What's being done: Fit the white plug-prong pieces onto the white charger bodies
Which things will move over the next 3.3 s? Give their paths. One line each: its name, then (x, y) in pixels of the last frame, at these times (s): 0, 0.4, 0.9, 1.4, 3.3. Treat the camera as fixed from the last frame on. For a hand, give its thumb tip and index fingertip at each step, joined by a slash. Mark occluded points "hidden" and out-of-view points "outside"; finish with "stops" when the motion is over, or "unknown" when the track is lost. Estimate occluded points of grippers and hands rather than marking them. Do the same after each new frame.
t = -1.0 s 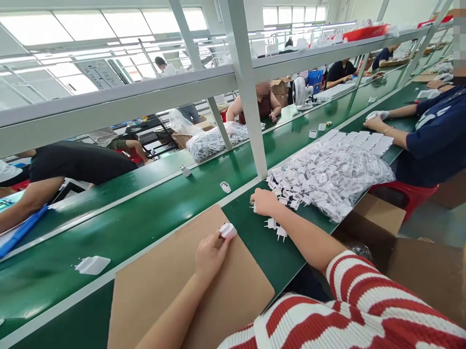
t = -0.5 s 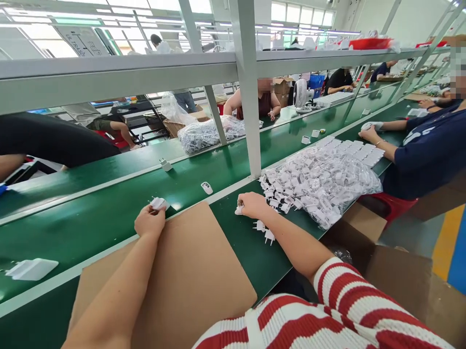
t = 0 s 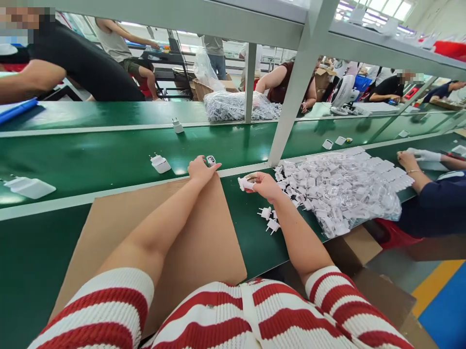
white charger body: (210, 161) (218, 192) (199, 213) (197, 213) (35, 186)
white plug-prong piece: (244, 183) (242, 187) (240, 203) (241, 204) (19, 181)
left hand: (217, 164)/(206, 158) (223, 197)/(227, 187) (227, 211)/(227, 209) (227, 212)/(226, 213) (161, 163)/(144, 150)
right hand: (243, 188)/(244, 181) (238, 191)/(238, 184) (234, 202)/(225, 201) (233, 203)/(226, 205) (270, 211)/(275, 192)

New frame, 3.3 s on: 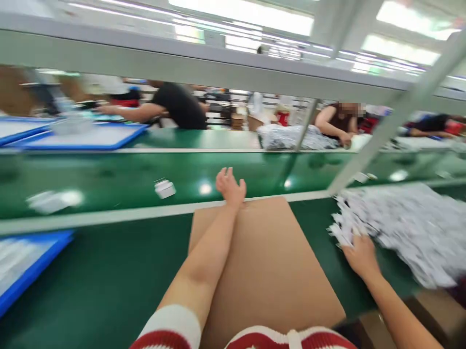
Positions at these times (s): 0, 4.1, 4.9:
left hand: (241, 181)/(231, 169) (240, 185)/(242, 168) (257, 184)/(252, 178)
right hand: (342, 241)/(345, 222) (332, 218)/(340, 213) (334, 215)/(332, 208)

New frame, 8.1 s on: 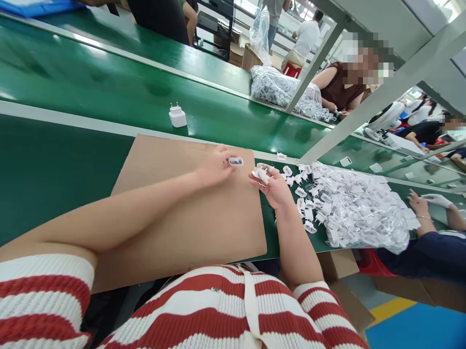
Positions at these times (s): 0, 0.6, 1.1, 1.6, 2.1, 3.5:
white charger body: (235, 161) (241, 188) (239, 188) (240, 187) (235, 189) (222, 170)
white plug-prong piece: (259, 174) (255, 188) (245, 186) (246, 185) (243, 188) (220, 166)
left hand: (237, 165)/(239, 159) (243, 193)/(243, 186) (242, 190)/(240, 189) (242, 190)/(241, 189) (243, 191)/(241, 189) (239, 178)/(234, 174)
right hand: (257, 171)/(258, 167) (245, 181)/(249, 175) (245, 181)/(243, 175) (247, 181)/(244, 177) (248, 185)/(241, 180) (267, 180)/(268, 171)

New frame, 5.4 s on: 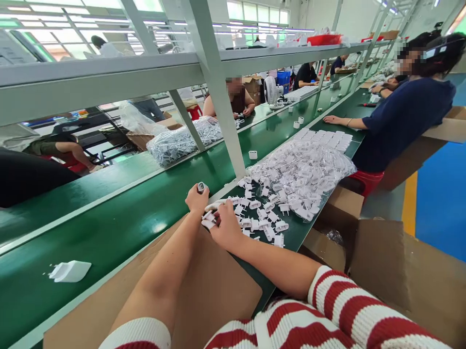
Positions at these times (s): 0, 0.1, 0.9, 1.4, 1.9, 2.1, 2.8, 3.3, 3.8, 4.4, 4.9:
white charger body: (201, 187) (197, 191) (170, 281) (163, 292) (163, 291) (163, 291) (175, 278) (185, 252) (133, 231) (88, 264) (88, 264)
white plug-prong piece: (209, 219) (205, 217) (139, 303) (149, 300) (151, 296) (156, 293) (166, 281) (177, 251) (124, 229) (78, 262) (78, 262)
white charger body: (253, 154) (253, 154) (253, 154) (253, 154) (253, 154) (253, 154) (253, 154) (253, 154) (253, 154) (161, 217) (184, 265)
white plug-prong piece: hidden hidden hidden hidden hidden hidden hidden hidden (220, 207) (209, 218) (206, 227)
left hand: (208, 187)/(204, 183) (204, 193)/(201, 186) (203, 262)/(202, 257) (202, 263)/(202, 260) (202, 263)/(202, 260) (203, 263)/(203, 260) (203, 263)/(202, 252) (194, 251)/(189, 246) (149, 227)/(117, 230) (200, 196)/(197, 192) (209, 256)/(203, 246)
right hand: (206, 220)/(207, 210) (204, 218)/(210, 205) (198, 252)/(190, 251) (202, 252)/(193, 255) (203, 252)/(194, 255) (209, 250)/(195, 257) (209, 250)/(198, 256) (224, 216)/(221, 204) (223, 210)/(214, 204) (211, 222)/(208, 213) (201, 229)/(199, 217)

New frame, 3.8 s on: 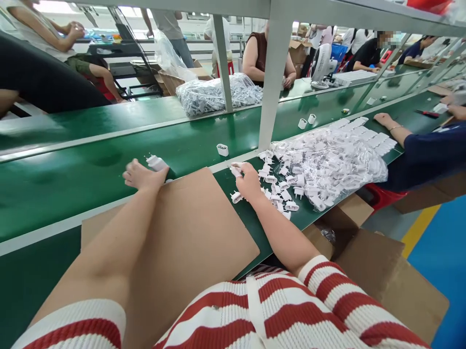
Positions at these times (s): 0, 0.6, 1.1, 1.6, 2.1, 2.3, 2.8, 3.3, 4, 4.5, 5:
white charger body: (158, 165) (121, 177) (121, 177) (121, 177) (121, 177) (121, 177) (121, 177) (121, 177) hidden hidden hidden
white plug-prong piece: (151, 160) (113, 172) (113, 172) (113, 172) (113, 172) (113, 172) (113, 172) hidden hidden hidden hidden
white charger body: (223, 149) (209, 154) (196, 209) (190, 212) (188, 213) (187, 213) (184, 216) (189, 215) (187, 215) stops
white plug-prong piece: (236, 171) (208, 179) (170, 200) (143, 224) (142, 225) (156, 220) (156, 224) (147, 229) (148, 228) (150, 225) (146, 223)
left hand: (167, 168)/(140, 162) (218, 156)/(216, 151) (218, 209)/(214, 200) (217, 208)/(216, 204) (217, 207)/(216, 204) (217, 208)/(216, 205) (218, 208)/(215, 206) stops
right hand: (239, 174)/(231, 166) (227, 180)/(225, 172) (217, 184)/(218, 172) (217, 202)/(202, 195) (214, 200)/(206, 199) (220, 199)/(211, 200) (223, 200)/(213, 202) (221, 200)/(214, 203) (218, 200)/(213, 199) (218, 199)/(213, 200) (217, 197)/(212, 195)

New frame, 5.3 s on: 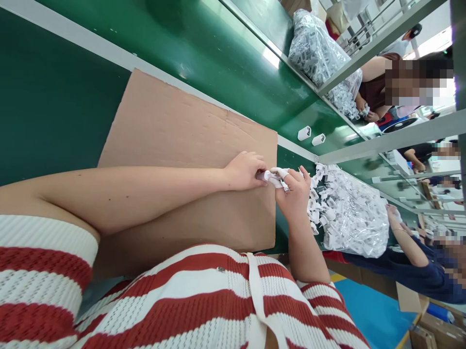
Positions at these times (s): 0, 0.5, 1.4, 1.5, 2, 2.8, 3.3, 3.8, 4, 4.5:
white charger body: (263, 175) (263, 174) (293, 195) (299, 200) (273, 113) (242, 78) stops
white plug-prong piece: (270, 176) (269, 174) (300, 196) (305, 201) (268, 104) (237, 62) stops
white charger body: (304, 133) (304, 133) (304, 133) (304, 133) (304, 133) (297, 128) (281, 186) (266, 181) stops
white plug-prong piece: hidden hidden hidden hidden (279, 183) (297, 185) (280, 182) (269, 179) stops
left hand: (267, 184)/(264, 178) (267, 184)/(263, 178) (268, 180)/(267, 175) (268, 180)/(269, 172) (243, 110)/(238, 101) (264, 125)/(262, 119) (266, 187)/(263, 178) stops
right hand: (279, 179)/(273, 178) (280, 179)/(272, 176) (274, 182)/(267, 179) (273, 182)/(265, 174) (280, 185)/(279, 177) (301, 180)/(295, 173) (280, 180)/(282, 178) (277, 181)/(273, 168) (274, 180)/(269, 166) (275, 182)/(264, 171)

